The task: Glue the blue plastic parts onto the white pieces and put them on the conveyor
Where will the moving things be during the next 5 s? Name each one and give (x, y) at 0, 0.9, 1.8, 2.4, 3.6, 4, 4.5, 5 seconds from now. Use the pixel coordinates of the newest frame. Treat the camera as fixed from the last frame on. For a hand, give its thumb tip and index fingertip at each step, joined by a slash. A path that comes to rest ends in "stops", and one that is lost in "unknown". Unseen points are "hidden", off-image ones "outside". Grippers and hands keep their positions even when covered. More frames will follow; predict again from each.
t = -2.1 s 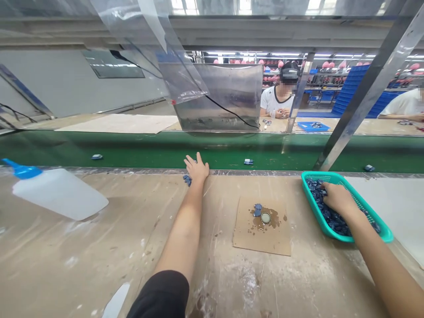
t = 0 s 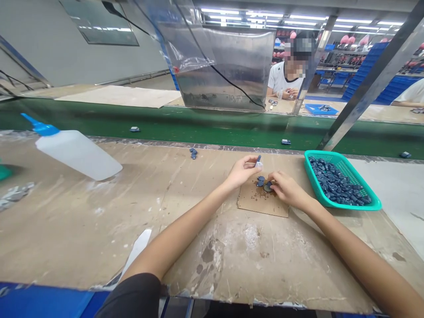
white and blue plastic piece: (259, 163) (270, 175) (276, 179) (283, 181) (255, 132) (281, 141) stops
small blue plastic part: (270, 184) (276, 173) (284, 178) (285, 183) hidden hidden hidden hidden
white and blue plastic piece: (134, 129) (134, 129) (134, 129) (134, 129) (134, 129) (134, 129) (202, 140) (256, 148)
left hand: (262, 170)/(260, 159) (274, 184)/(269, 173) (280, 184)/(283, 174) (281, 185)/(287, 176) (239, 142)/(241, 135) (214, 133)/(208, 120) (210, 132)/(212, 134) (255, 156)/(253, 146)
right hand: (274, 185)/(269, 185) (278, 173)/(289, 167) (287, 176)/(272, 166) (289, 182)/(284, 168) (319, 171)/(310, 162) (324, 174)/(316, 170) (318, 164)/(317, 160) (311, 158)/(308, 156)

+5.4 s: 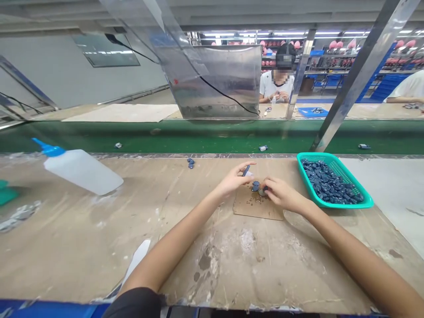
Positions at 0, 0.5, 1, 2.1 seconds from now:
white and blue plastic piece: (247, 171) (247, 177) (257, 178) (264, 174)
small blue plastic part: (265, 188) (264, 185) (266, 177) (268, 175)
left hand: (255, 178)/(257, 163) (254, 185)/(256, 164) (262, 184)/(263, 175) (264, 180)/(270, 170)
right hand: (267, 191)/(260, 192) (268, 186)/(266, 186) (268, 179)/(280, 172) (272, 172)/(267, 162)

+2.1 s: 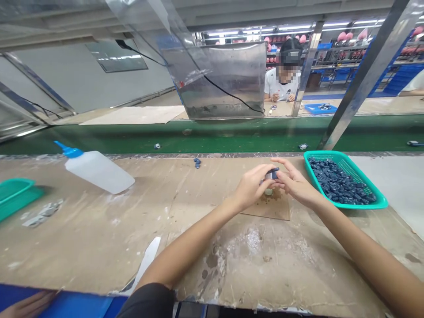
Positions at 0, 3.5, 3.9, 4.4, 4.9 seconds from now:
white and blue plastic piece: (270, 175) (297, 142) stops
white and blue plastic piece: (157, 146) (157, 146) (157, 146) (157, 146) (234, 145)
left hand: (271, 181)/(276, 171) (236, 146)/(233, 140) (234, 150)/(233, 144) (233, 150)/(229, 141) (232, 148)/(232, 142)
right hand: (278, 173)/(273, 162) (318, 166)/(312, 161) (319, 170)/(309, 169) (316, 170)/(308, 166) (315, 161)/(313, 162)

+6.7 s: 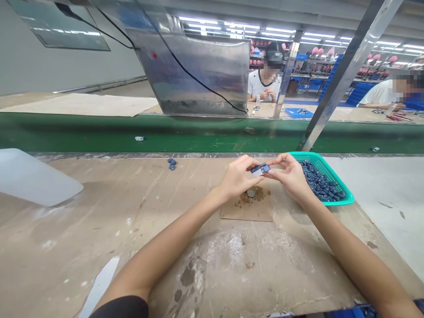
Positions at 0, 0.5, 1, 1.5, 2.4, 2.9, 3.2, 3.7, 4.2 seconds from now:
white and blue plastic piece: (258, 170) (263, 168) (282, 177) (266, 165) (252, 143) stops
small blue plastic part: (266, 169) (263, 169) (276, 178) (265, 167) hidden hidden hidden hidden hidden
white and blue plastic piece: (139, 139) (139, 139) (139, 139) (139, 139) (139, 139) (180, 134) (205, 131) (247, 126) (218, 166)
small blue plastic part: hidden hidden hidden hidden hidden hidden hidden (300, 156) (251, 188)
left hand: (261, 176)/(260, 169) (264, 174)/(262, 167) (270, 179)/(275, 173) (261, 170)/(267, 162) (217, 142)/(217, 130) unknown
right hand: (267, 171)/(278, 164) (268, 169)/(277, 166) (283, 177)/(267, 168) (271, 166)/(269, 159) (298, 173)/(287, 169) (296, 165)/(291, 162) (299, 161)/(296, 157) (300, 153)/(299, 155) (255, 190)/(248, 190)

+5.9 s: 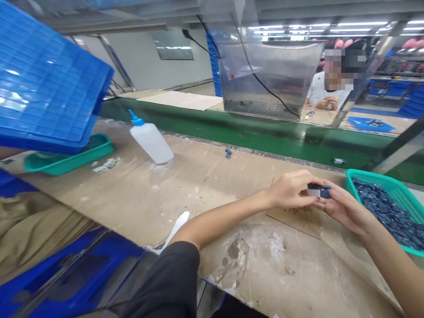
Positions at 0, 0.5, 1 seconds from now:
white and blue plastic piece: (317, 191) (321, 189) (266, 142)
left hand: (316, 195)/(323, 185) (322, 193)/(328, 182) (265, 146)/(268, 141)

